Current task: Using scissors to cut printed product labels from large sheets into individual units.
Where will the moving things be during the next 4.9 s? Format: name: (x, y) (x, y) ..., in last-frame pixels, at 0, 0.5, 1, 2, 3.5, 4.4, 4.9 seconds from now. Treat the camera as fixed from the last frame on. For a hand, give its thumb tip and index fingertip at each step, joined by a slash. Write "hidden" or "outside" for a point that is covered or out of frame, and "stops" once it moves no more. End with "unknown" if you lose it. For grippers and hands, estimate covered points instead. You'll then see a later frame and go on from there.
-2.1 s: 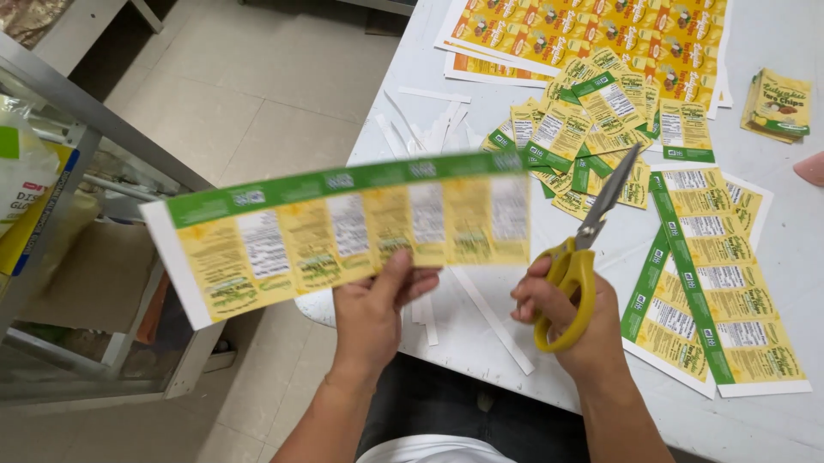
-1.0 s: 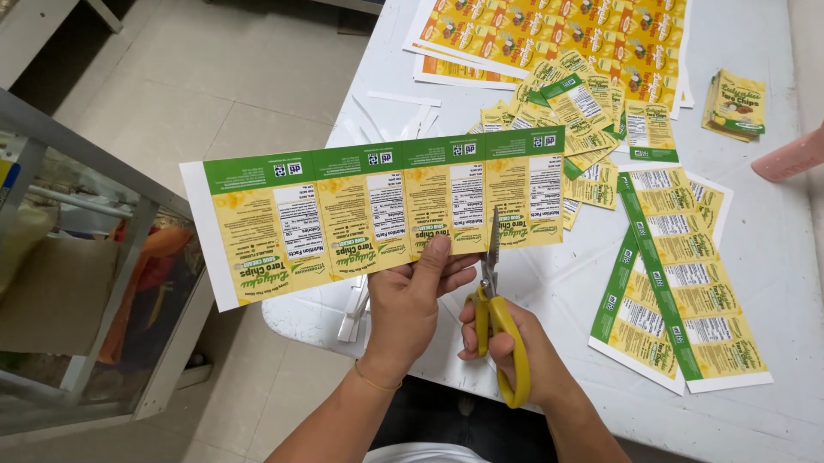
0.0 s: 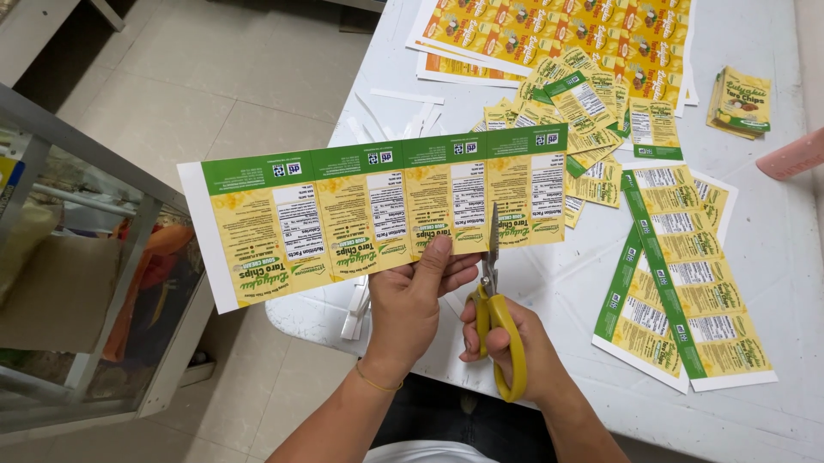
yellow-handled scissors: (493, 298) (492, 300) (491, 299) (497, 303) (510, 295) (553, 261) (486, 345)
yellow and green label strip: (376, 213) (377, 213) (378, 215) (389, 243) (401, 260) (406, 254) (398, 179)
left hand: (447, 241)/(465, 245) (446, 242)/(465, 243) (447, 243)/(460, 235) (454, 271)/(470, 265) (463, 287)/(467, 266) (428, 293)/(416, 257) (421, 229)/(425, 210)
right hand: (501, 336)/(460, 321) (496, 338)/(463, 323) (488, 343)/(467, 326) (498, 344)/(469, 327) (510, 324)/(467, 307) (499, 299)/(512, 289) (499, 392)/(451, 350)

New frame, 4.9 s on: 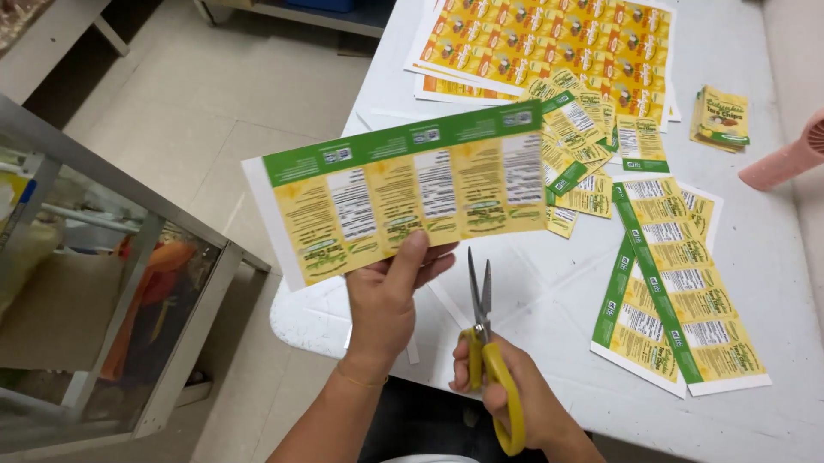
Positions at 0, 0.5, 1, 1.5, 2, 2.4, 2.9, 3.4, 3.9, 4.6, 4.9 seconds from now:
yellow-handled scissors: (487, 350) (487, 309) (487, 307) (485, 311) (485, 310) (485, 309) (495, 308) (493, 307) (506, 304) (515, 291) (513, 281)
yellow and green label strip: (399, 190) (428, 213) (428, 213) (427, 216) (425, 216) (424, 216) (444, 237) (441, 236) (453, 254) (461, 251) (435, 244)
left hand: (422, 237)/(425, 220) (443, 251)/(451, 239) (443, 253)/(451, 243) (441, 255)/(448, 240) (441, 256)/(449, 242) (441, 257)/(446, 238) (456, 275)/(460, 260) (455, 275)/(461, 262) (465, 291)/(468, 269) (474, 287)/(477, 272) (474, 278)/(468, 255)
right hand: (500, 394)/(452, 357) (502, 349)/(455, 331) (501, 348)/(455, 331) (490, 346)/(457, 334) (484, 346)/(461, 337) (475, 344)/(464, 338) (499, 342)/(467, 333) (484, 338)/(471, 333) (506, 336)/(473, 329) (513, 313)/(473, 300) (506, 300)/(486, 311)

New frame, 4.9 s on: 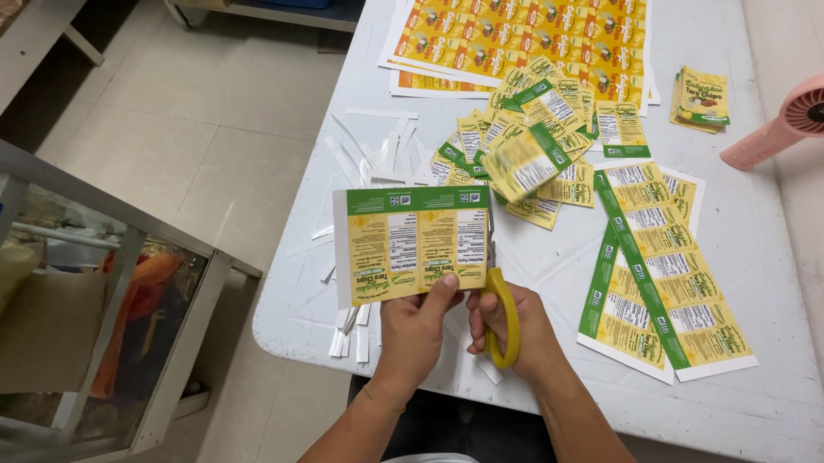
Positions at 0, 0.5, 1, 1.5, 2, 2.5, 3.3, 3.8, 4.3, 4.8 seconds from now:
yellow-handled scissors: (494, 277) (548, 261) (568, 252) (477, 330) (473, 313) (474, 314) (473, 313) (473, 313) (475, 312) (480, 312)
yellow and green label strip: (413, 244) (439, 258) (451, 250) (438, 189) (446, 204) (447, 205) (446, 206) (446, 207) (447, 209) (459, 230)
left hand: (453, 277)/(447, 253) (430, 300)/(428, 271) (417, 282)/(426, 264) (413, 238)/(419, 216) (419, 250)/(425, 235) (420, 252)/(428, 236) (419, 252)/(429, 237) (419, 252)/(428, 236) (421, 254)/(429, 236) (431, 271)/(443, 259)
right hand: (487, 297)/(470, 308) (493, 300)/(504, 287) (512, 286)/(526, 271) (492, 377)/(448, 348) (489, 356)/(444, 332) (492, 358)/(444, 335) (477, 347)/(446, 337) (469, 349)/(451, 339) (464, 349)/(455, 342) (483, 346)/(454, 338)

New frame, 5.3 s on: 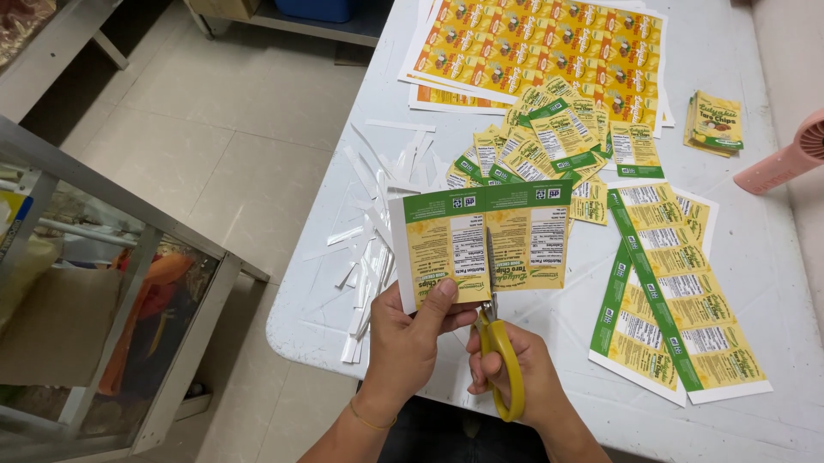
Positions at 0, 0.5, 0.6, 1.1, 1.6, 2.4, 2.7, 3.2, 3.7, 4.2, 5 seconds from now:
yellow-handled scissors: (494, 324) (502, 323) (502, 324) (500, 323) (505, 320) (516, 289) (563, 288) (559, 286) (449, 359) (442, 344) (440, 344)
yellow and green label strip: (479, 243) (490, 260) (488, 260) (487, 261) (492, 270) (473, 252) (472, 326) (476, 286) (379, 230) (381, 246) (380, 248)
left hand: (451, 282)/(459, 266) (461, 295)/(470, 283) (462, 297)/(472, 288) (462, 300)/(469, 285) (466, 306)/(475, 292) (478, 280)/(484, 271) (428, 328)/(443, 310) (465, 324)/(464, 298) (380, 267)/(387, 251) (380, 285)/(385, 263) (380, 287)/(386, 266)
right hand: (484, 357)/(470, 351) (500, 355)/(468, 348) (500, 355)/(469, 347) (490, 357)/(473, 346) (504, 350)/(471, 345) (506, 305)/(489, 321) (519, 321)/(523, 311) (502, 318)/(518, 304) (461, 402)/(422, 375) (454, 391)/(419, 366) (456, 390)/(419, 366)

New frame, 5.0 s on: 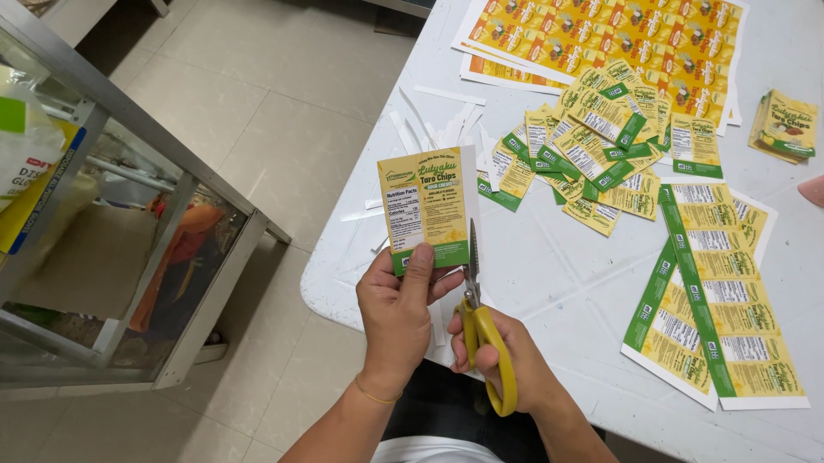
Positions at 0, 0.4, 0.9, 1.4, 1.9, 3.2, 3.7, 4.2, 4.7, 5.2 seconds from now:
yellow-handled scissors: (476, 314) (478, 314) (477, 312) (477, 311) (483, 311) (481, 309) (476, 310) (469, 305) (459, 290) (601, 337)
yellow and green label strip: (429, 210) (427, 210) (428, 209) (427, 209) (436, 231) (438, 251) (431, 254) (426, 264) (409, 262) (440, 238)
left hand: (426, 248)/(431, 229) (427, 248)/(432, 229) (428, 248)/(433, 229) (429, 248)/(433, 226) (436, 265)/(445, 248) (437, 285)/(445, 263) (431, 286)/(441, 268) (425, 296)/(434, 279) (405, 290)/(412, 273) (432, 257)/(429, 238)
right hand: (494, 357)/(448, 333) (491, 355)/(449, 335) (480, 348)/(453, 336) (475, 349)/(454, 337) (490, 344)/(455, 333) (481, 343)/(454, 334) (469, 343)/(451, 335) (465, 332)/(443, 332) (451, 308)/(443, 327) (625, 361)/(553, 355)

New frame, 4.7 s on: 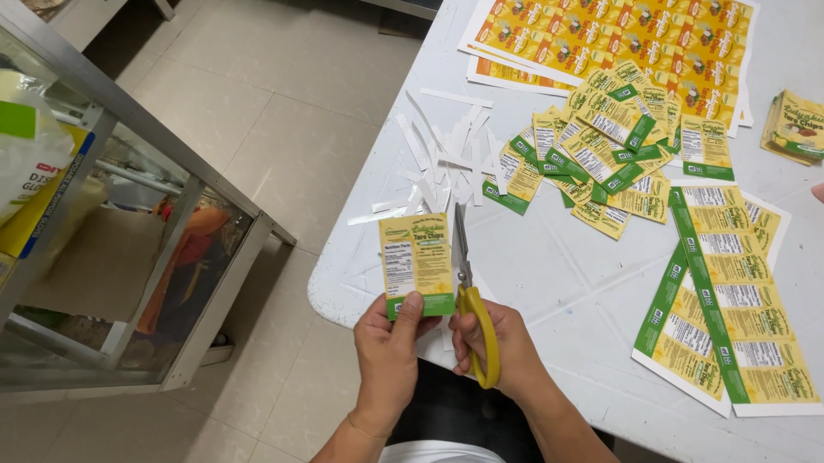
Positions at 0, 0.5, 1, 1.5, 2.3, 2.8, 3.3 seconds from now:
yellow-handled scissors: (470, 295) (615, 344) (714, 387) (760, 407) (767, 409) outside hidden
yellow and green label strip: (417, 265) (448, 241) (584, 140) stops
left hand: (416, 294)/(422, 277) (443, 261)/(440, 242) (531, 224)/(519, 198) (519, 194)/(501, 170) (530, 220)/(504, 181) (695, 373)/(699, 334) (715, 420)/(711, 337)
right hand: (462, 313)/(453, 332) (640, 368)/(566, 360) (721, 427)/(652, 395) (742, 423)/(730, 388) (765, 431)/(704, 406) (819, 382)/outside unknown

